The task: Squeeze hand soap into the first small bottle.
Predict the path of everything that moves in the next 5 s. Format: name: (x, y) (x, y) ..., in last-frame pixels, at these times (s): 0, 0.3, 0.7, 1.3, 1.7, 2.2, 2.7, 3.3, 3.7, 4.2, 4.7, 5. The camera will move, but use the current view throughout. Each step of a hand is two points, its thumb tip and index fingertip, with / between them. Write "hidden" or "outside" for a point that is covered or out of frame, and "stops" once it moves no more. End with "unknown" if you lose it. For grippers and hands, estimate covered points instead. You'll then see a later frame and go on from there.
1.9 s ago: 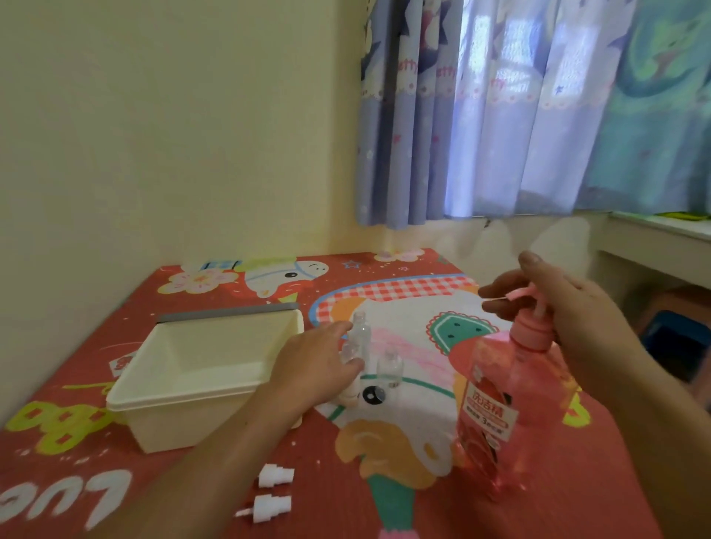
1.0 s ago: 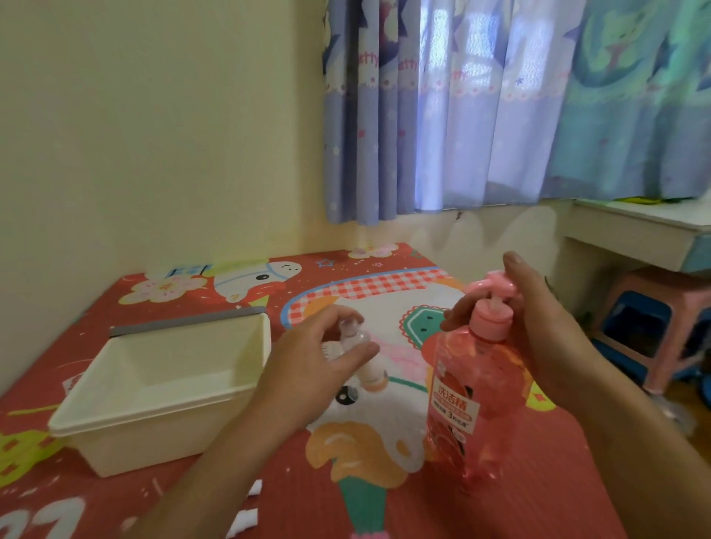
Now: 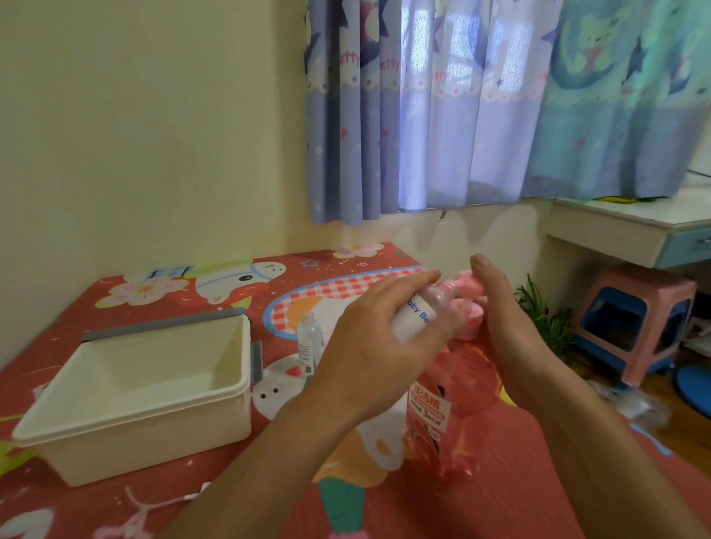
small clear bottle with blue-lettered white label: (417, 316) (395, 320) (392, 322) (387, 320) (364, 317) (365, 313) (361, 317) (358, 319) stops
large pink soap pump bottle: (452, 386) (450, 385) (450, 388) (444, 387) (427, 383) stops
left hand: (461, 310)/(445, 268) (430, 332)/(413, 276) (410, 336)/(402, 295) (405, 335)/(400, 290) (379, 330)/(375, 289) (362, 312)/(372, 289) (360, 322)/(362, 297) (367, 332)/(361, 295) (366, 328)/(360, 293) (365, 331)/(360, 297) stops
right hand: (462, 258)/(425, 316) (459, 260)/(432, 327) (454, 259)/(427, 324) (445, 262)/(419, 319) (424, 259)/(402, 322) (420, 262)/(406, 322) (423, 258)/(405, 322) (421, 258)/(404, 321) (423, 255)/(405, 323) (419, 263)/(402, 322) stops

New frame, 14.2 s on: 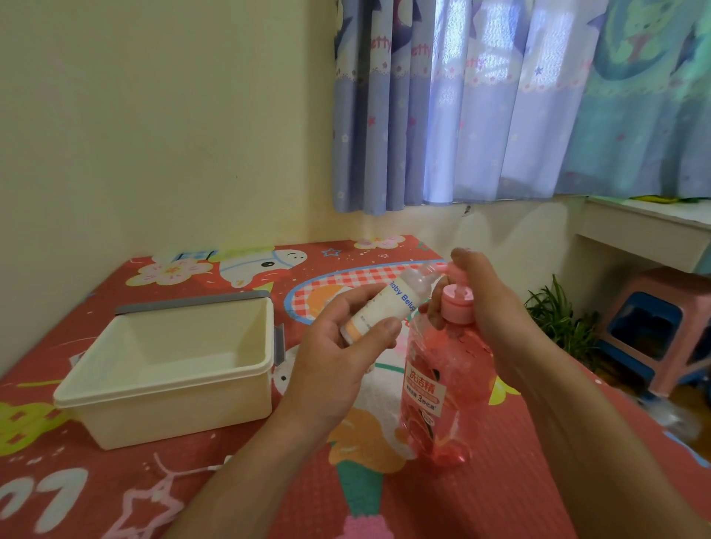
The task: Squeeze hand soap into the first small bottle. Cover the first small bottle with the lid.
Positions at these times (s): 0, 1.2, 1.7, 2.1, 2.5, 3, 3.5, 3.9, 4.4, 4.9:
small clear bottle with blue-lettered white label: (387, 306) (386, 309) (401, 313) (411, 316) (412, 319) (359, 343) (321, 367) (300, 390) (297, 418) (298, 437)
white spray cap with tube: (228, 459) (228, 459) (228, 459) (228, 459) (228, 459) (228, 459) (228, 459) (230, 463) (233, 467) (237, 472)
large pink soap pump bottle: (448, 373) (447, 375) (449, 374) (447, 374) (449, 374) (442, 382) (436, 382) stops
left hand: (395, 320)/(389, 286) (397, 325)/(389, 290) (412, 332)/(402, 294) (424, 335)/(412, 298) (424, 337)/(411, 303) (373, 358)/(359, 323) (336, 389)/(326, 351) (316, 401)/(309, 367) (291, 428)/(290, 386) (241, 449)/(268, 435)
right hand: (449, 248)/(433, 311) (447, 250)/(432, 311) (455, 238)/(432, 313) (454, 232)/(424, 305) (459, 232)/(427, 308) (455, 240)/(417, 293) (404, 253)/(413, 213) (301, 393)/(302, 351) (287, 420)/(287, 400) (288, 438)/(288, 418)

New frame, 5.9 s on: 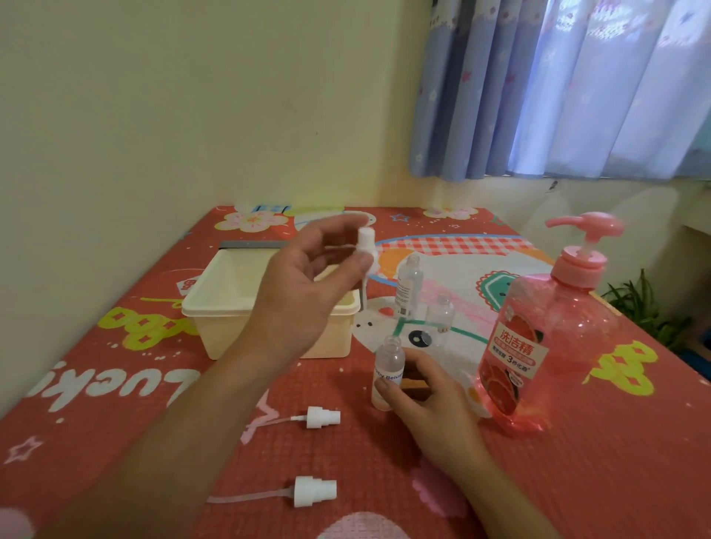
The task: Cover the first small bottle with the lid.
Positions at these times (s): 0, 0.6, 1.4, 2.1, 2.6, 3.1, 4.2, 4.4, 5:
white spray cap with tube: (367, 252) (362, 268) (394, 334) (395, 334) (393, 335) stops
left hand: (368, 258)/(370, 221) (363, 267)/(360, 244) (394, 340)/(405, 309) (405, 347)/(407, 329) (412, 352)/(409, 327) (412, 350)/(411, 329) (417, 352)/(419, 331) (416, 351)/(409, 331) (408, 351)/(410, 337)

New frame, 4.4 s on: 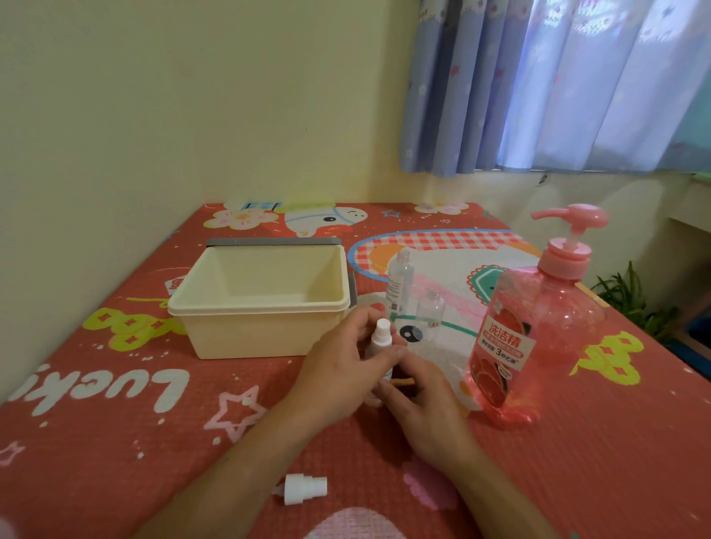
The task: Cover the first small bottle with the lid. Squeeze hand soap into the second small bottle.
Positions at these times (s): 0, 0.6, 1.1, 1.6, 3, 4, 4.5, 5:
small clear bottle with blue-lettered white label: (379, 370) (379, 372) (365, 369) (291, 360) stops
white spray cap with tube: (382, 332) (381, 334) (365, 330) (291, 318) stops
small clear bottle with fine-print label: (400, 281) (400, 281) (400, 281) (400, 281) (400, 281) (398, 278) (406, 256) (452, 251)
left hand: (406, 346)/(399, 326) (398, 346)/(400, 332) (375, 340)/(386, 308) (298, 326)/(301, 299) (393, 288)/(400, 261) (410, 288)/(393, 273) (421, 268)/(403, 252) (463, 269)/(446, 231)
right hand: (368, 375)/(364, 353) (369, 376)/(364, 357) (361, 383)/(357, 359) (363, 384)/(361, 363) (467, 324)/(452, 293) (594, 196)/(562, 194) stops

